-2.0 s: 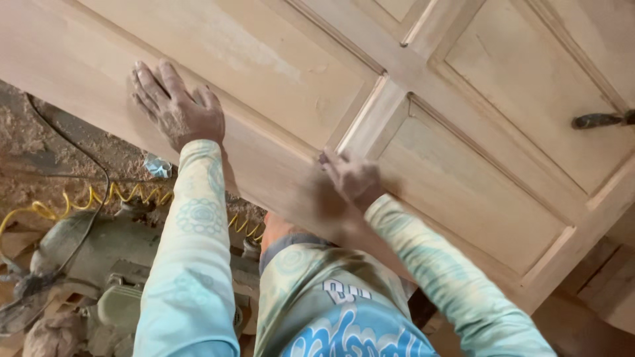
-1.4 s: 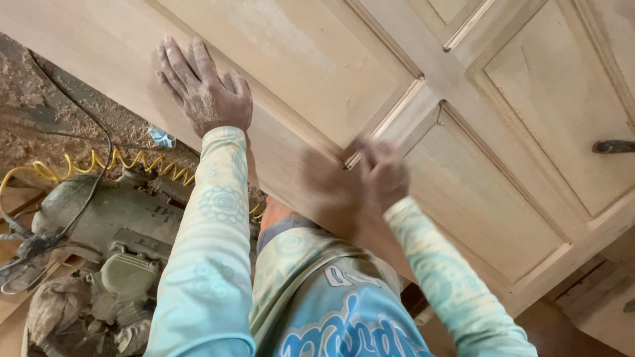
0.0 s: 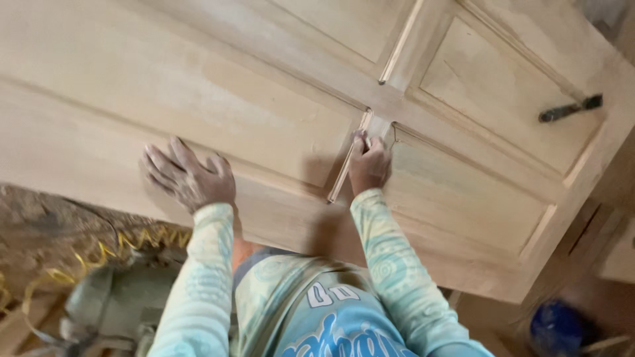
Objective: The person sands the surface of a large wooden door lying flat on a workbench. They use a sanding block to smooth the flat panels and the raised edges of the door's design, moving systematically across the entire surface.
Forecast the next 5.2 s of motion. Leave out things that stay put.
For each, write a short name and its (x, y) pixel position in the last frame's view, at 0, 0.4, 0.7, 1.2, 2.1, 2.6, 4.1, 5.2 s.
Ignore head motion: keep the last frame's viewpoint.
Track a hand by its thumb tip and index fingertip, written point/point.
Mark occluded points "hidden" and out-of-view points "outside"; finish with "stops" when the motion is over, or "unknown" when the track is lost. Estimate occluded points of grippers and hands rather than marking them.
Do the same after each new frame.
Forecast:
small folded piece of sandpaper: (361, 137) (351, 144) (350, 144) (354, 152) (373, 117) hidden (402, 130) (257, 180)
left hand: (210, 157)/(172, 138) (257, 82)/(236, 33) (265, 54)/(249, 1) (266, 57)/(249, 2) (268, 58)/(251, 7) (267, 56)/(251, 6) (264, 57)/(248, 6) (155, 164)/(116, 142)
right hand: (358, 138)/(364, 145) (352, 137)/(360, 140) (354, 129)/(358, 133) (356, 139)/(366, 143) (359, 129)/(366, 134) (359, 132)/(364, 135) (384, 138)/(387, 143) (262, 192)/(257, 178)

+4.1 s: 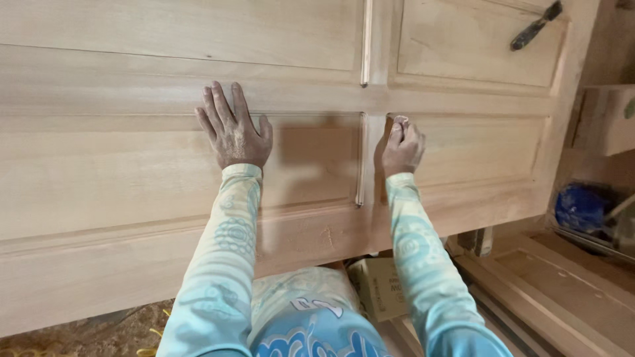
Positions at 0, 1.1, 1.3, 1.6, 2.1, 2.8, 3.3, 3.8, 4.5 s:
small folded piece of sandpaper: (401, 121) (299, 220) (309, 223) (267, 223) (200, 237) (19, 254) outside outside outside
left hand: (262, 117)/(233, 83) (215, 248)/(180, 246) (207, 248)/(168, 255) (207, 246)/(166, 254) (179, 263)/(137, 262) outside outside outside outside
right hand: (388, 136)/(392, 136) (307, 228)/(298, 219) (312, 226)/(303, 220) (279, 227)/(268, 219) (198, 243)/(191, 235) (21, 263)/(6, 249) outside outside outside

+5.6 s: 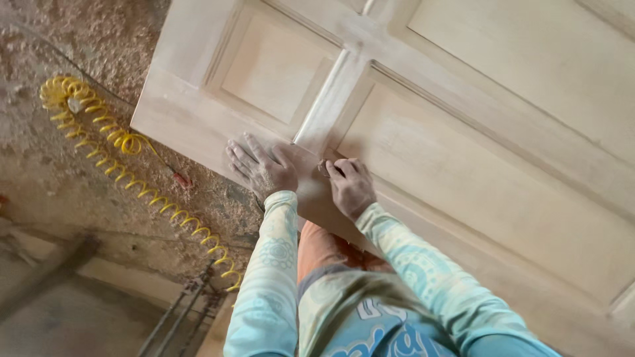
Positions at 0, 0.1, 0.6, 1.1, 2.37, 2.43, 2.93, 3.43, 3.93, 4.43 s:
small folded piece of sandpaper: (326, 168) (345, 174) (339, 135) (360, 75) (336, 110) (334, 116) (342, 96) (423, 125) (444, 99) (418, 81)
left hand: (276, 148)/(246, 133) (277, 149)/(247, 134) (287, 114)/(269, 79) (294, 95)/(278, 56) (290, 96)/(276, 54) (290, 94)/(276, 52) (286, 92)/(270, 51) (323, 106)/(305, 82) (335, 104)/(309, 79) (340, 111)/(315, 88)
right hand: (336, 173)/(333, 161) (345, 181)/(341, 170) (341, 141)/(345, 139) (346, 95)/(354, 88) (337, 102)/(343, 96) (338, 99)/(344, 92) (338, 98)/(340, 95) (435, 112)/(425, 113) (431, 96)/(446, 91) (407, 82)/(421, 80)

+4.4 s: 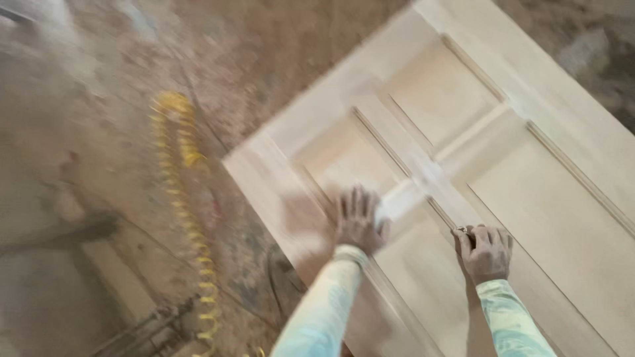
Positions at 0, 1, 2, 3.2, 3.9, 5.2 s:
small folded piece of sandpaper: (463, 234) (484, 262) outside outside outside outside
left hand: (387, 228)/(373, 201) (380, 220)/(368, 190) (384, 224)/(378, 198) outside outside outside
right hand: (453, 231)/(466, 234) (471, 253)/(484, 255) outside outside outside outside

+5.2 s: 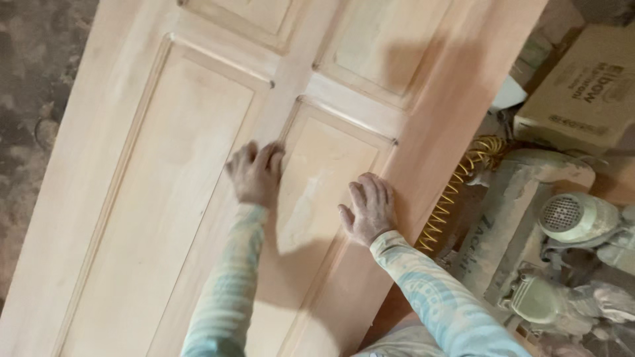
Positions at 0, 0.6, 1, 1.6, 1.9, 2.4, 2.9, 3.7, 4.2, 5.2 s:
small folded piece of sandpaper: (277, 149) (287, 209) (347, 202) (336, 133) (340, 138) (326, 131) (254, 243) (206, 356) (264, 231) (299, 313)
left hand: (284, 149)/(279, 144) (294, 203)/(291, 209) (356, 207)/(353, 204) (288, 234)/(249, 235) (286, 233)/(247, 235) (284, 233)/(244, 236) (251, 349)/outside outside outside outside
right hand: (342, 209)/(351, 187) (339, 213)/(350, 189) (353, 214)/(346, 198) (335, 140)/(332, 128) (329, 137)/(325, 124) (333, 138)/(327, 132) (260, 243)/(250, 245) outside (272, 227)/(260, 232) (299, 315)/(297, 313)

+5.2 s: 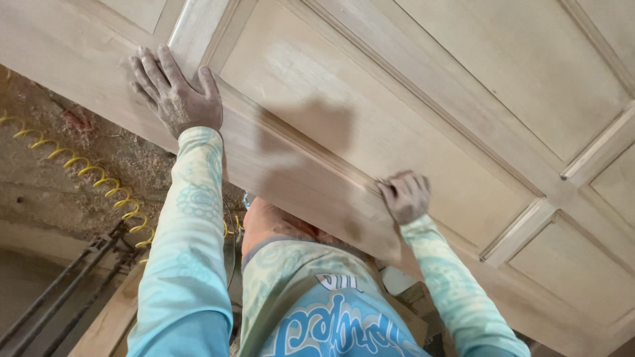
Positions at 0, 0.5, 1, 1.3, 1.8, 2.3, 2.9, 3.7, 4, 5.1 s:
small folded piece of sandpaper: (385, 184) (381, 187) (233, 90) (258, 114) (237, 58) (265, 3) (166, 37) outside outside outside
left hand: (202, 72)/(158, 50) (205, 73)/(163, 52) (195, 69)/(156, 48) (176, 73)/(140, 43) outside outside outside outside outside outside
right hand: (376, 181)/(387, 184) (378, 183)/(388, 187) (231, 91)/(238, 87) (252, 112)/(262, 108) (230, 52)/(243, 64) outside/(268, 11) (150, 35)/(170, 46) outside outside outside

